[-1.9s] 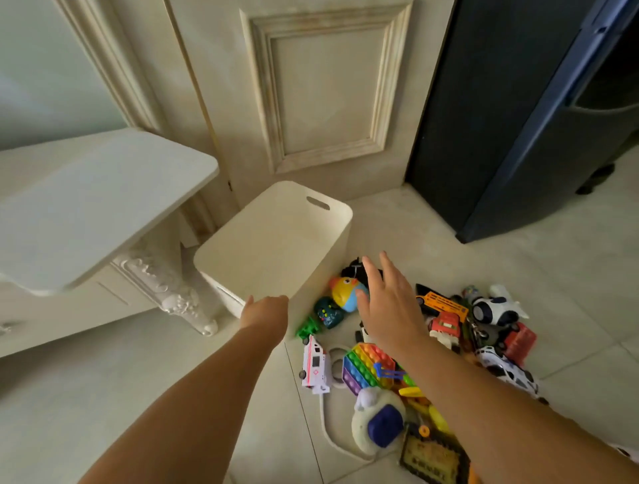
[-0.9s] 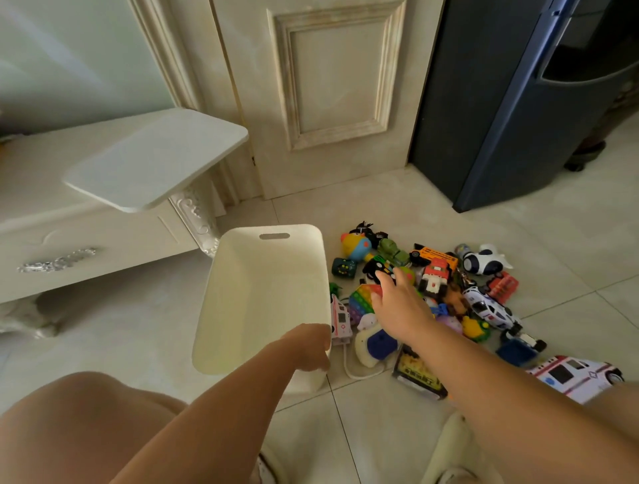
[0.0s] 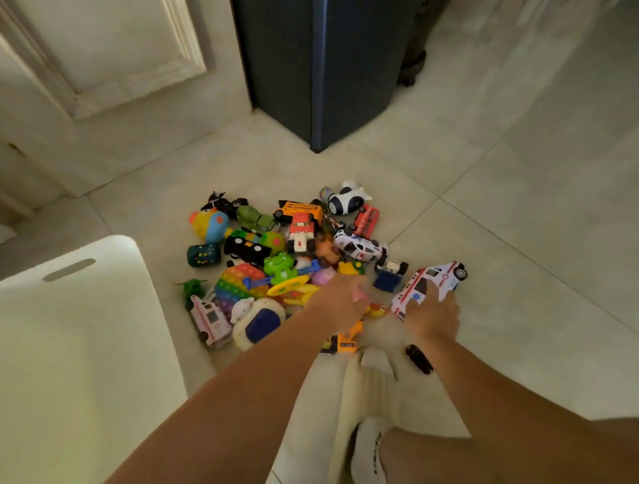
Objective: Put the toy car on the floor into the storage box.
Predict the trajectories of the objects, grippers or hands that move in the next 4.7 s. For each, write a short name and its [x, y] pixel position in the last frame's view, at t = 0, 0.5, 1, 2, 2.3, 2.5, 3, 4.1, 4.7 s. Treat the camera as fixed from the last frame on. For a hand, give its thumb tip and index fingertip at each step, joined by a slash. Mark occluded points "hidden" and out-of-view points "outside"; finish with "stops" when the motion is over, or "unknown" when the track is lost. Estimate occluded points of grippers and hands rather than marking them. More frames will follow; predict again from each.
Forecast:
large white toy ambulance: [429, 287] [433, 290] [432, 300] [83, 316] [71, 395] [124, 407] [164, 416] [148, 424] [148, 424]
round white and navy toy: [259, 322] [259, 322] [259, 322] hidden hidden hidden hidden [263, 318] [247, 315]
left hand: [368, 295]/[368, 276] [367, 300]/[367, 282] [353, 302]/[349, 280] [72, 332]/[85, 319] [91, 370]/[100, 378] [132, 382]/[144, 393] [122, 410]/[138, 415] [237, 302]/[234, 293] [229, 303]/[230, 295]
right hand: [412, 297]/[434, 282] [412, 296]/[454, 297] [420, 296]/[445, 311] [74, 354]/[96, 299] [48, 446]/[71, 368] [130, 441]/[117, 382] [167, 416]/[146, 398] [268, 331]/[265, 313] [238, 339]/[246, 298]

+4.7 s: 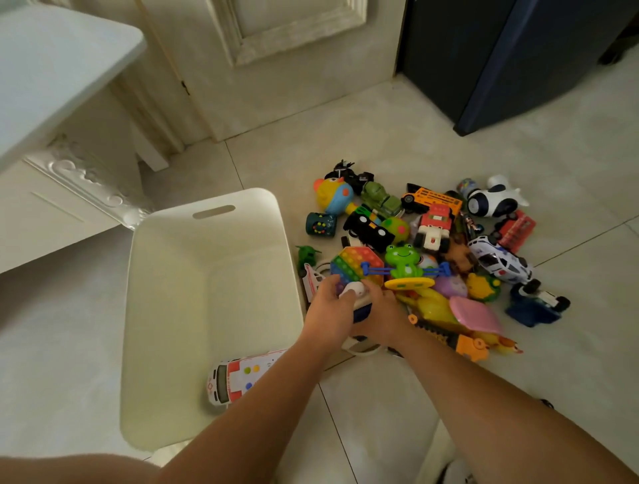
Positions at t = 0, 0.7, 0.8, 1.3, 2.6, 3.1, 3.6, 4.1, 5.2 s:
round white and navy toy: [356, 302] [216, 284] [207, 311] [205, 395] [189, 366] stops
red and cream toy truck: [434, 228] [434, 228] [434, 228] [434, 228] [434, 228] [430, 222] [346, 227] [331, 199] [234, 269]
green and black toy truck: [369, 229] [369, 229] [369, 229] [369, 229] [369, 229] [369, 229] [369, 229] [370, 227] [266, 258]
left hand: [356, 291]/[354, 281] [212, 290]/[221, 276] [202, 309]/[208, 303] [204, 363]/[199, 350] [371, 263]/[382, 257] [371, 250]/[373, 244] [351, 231]/[347, 224] [331, 209]/[335, 201] [243, 277]/[238, 260]
right hand: [344, 325]/[358, 284] [200, 317]/[202, 241] [200, 317]/[198, 272] [189, 347]/[192, 357] [429, 249]/[435, 232] [419, 231]/[450, 206] [380, 219]/[379, 208] [370, 234]/[381, 227] [256, 276]/[281, 270]

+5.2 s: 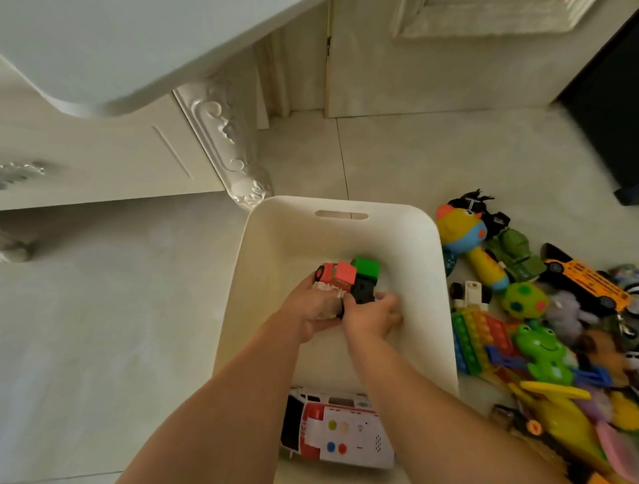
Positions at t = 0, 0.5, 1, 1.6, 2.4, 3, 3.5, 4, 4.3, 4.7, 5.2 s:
small white toy ambulance: [464, 356] [464, 356] [464, 356] [429, 342] [522, 276] [507, 274] [547, 244] [311, 264] [292, 281] [300, 276] [295, 283]
orange toy school bus: [587, 280] [587, 280] [587, 280] [587, 280] [587, 280] [573, 276] [597, 243] [367, 253] [326, 295] [336, 291] [305, 347]
left hand: [341, 299]/[339, 274] [336, 294]/[330, 291] [405, 215]/[411, 185] [477, 282]/[498, 273] [579, 299]/[506, 276] [552, 292]/[504, 274] [594, 263]/[563, 245] [334, 276]/[340, 275] [305, 281]/[291, 275] [300, 295]/[301, 282] [286, 278]/[286, 288]
right hand: [348, 297]/[377, 298] [363, 313]/[374, 310] [442, 222]/[432, 212] [410, 360]/[409, 356] [522, 328]/[546, 304] [577, 302]/[601, 276] [594, 260]/[593, 246] [371, 259]/[364, 241] [315, 293]/[329, 294] [330, 310]/[351, 301] [314, 362]/[324, 338]

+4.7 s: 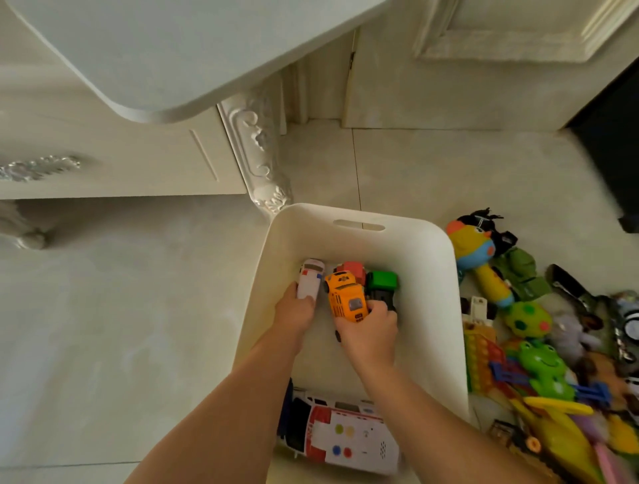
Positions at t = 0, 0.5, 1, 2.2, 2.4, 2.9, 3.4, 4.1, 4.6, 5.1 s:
orange toy school bus: [346, 298] [314, 350] [301, 348] [296, 343] stops
white toy police car: hidden hidden hidden outside [623, 383] [637, 361] [539, 352] [567, 336] [370, 286] [342, 335]
blue toy pickup truck: outside outside outside outside outside outside outside outside [429, 299] [381, 321]
left hand: [311, 300]/[312, 288] [301, 283]/[299, 292] [300, 294]/[301, 306] [627, 391]/outside [629, 389]/[637, 393] [638, 401]/[608, 349] [610, 391]/[581, 365] outside/[619, 351] [409, 307]/[394, 301] [357, 324]/[344, 339]
right hand: [340, 316]/[361, 309] [322, 367]/[332, 344] [302, 355]/[314, 342] outside outside outside outside outside [427, 331]/[440, 286] [362, 338]/[392, 307]

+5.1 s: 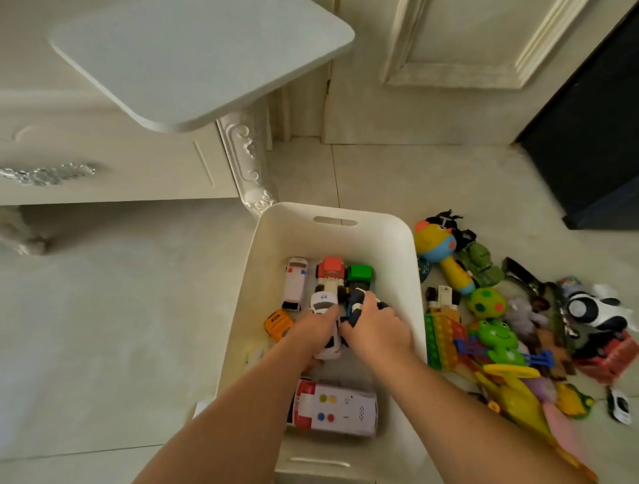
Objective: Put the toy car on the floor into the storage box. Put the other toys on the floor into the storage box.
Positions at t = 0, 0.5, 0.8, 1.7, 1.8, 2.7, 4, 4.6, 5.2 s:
white toy police car: [326, 322] [334, 344] [335, 340] stops
blue toy pickup truck: [359, 307] [356, 322] [358, 324] [359, 345] [357, 345] [367, 344] stops
green frog balance toy: [500, 345] [500, 345] [500, 345] [500, 345] [500, 345] hidden [499, 321] [478, 298] [481, 291]
left hand: [337, 306]/[327, 323] [337, 353]/[321, 310] [336, 361]/[319, 308] [327, 354]/[319, 335] [317, 353]/[313, 340] [471, 286]/[482, 282] [545, 337]/[537, 342] [524, 311]/[509, 310] [528, 308]/[522, 309]
right hand: [342, 317]/[368, 292] [358, 357]/[357, 310] [367, 349]/[366, 327] [366, 347]/[368, 336] [369, 353]/[365, 331] [496, 297]/[479, 288] [542, 337]/[539, 310] [511, 392]/[520, 369] [501, 387]/[472, 364]

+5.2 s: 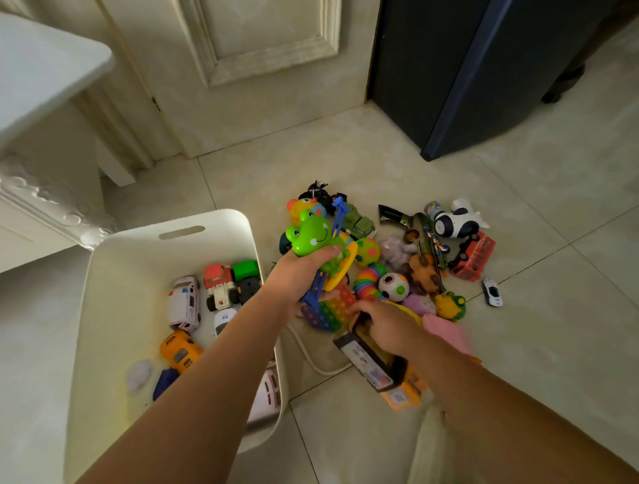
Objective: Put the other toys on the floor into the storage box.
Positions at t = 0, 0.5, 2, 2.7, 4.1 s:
green frog balance toy: [319, 247] [193, 246] [133, 292] [201, 352] [194, 376]
orange and black toy dump truck: [379, 364] [314, 267] [161, 305] stops
left hand: [339, 248]/[339, 250] [205, 249]/[214, 249] [143, 285]/[140, 286] [148, 329]/[161, 303] [315, 259]/[330, 251]
right hand: [372, 320]/[348, 311] [302, 221]/[286, 217] [167, 282]/[170, 279] [165, 352]/[175, 356] [372, 271]/[363, 265]

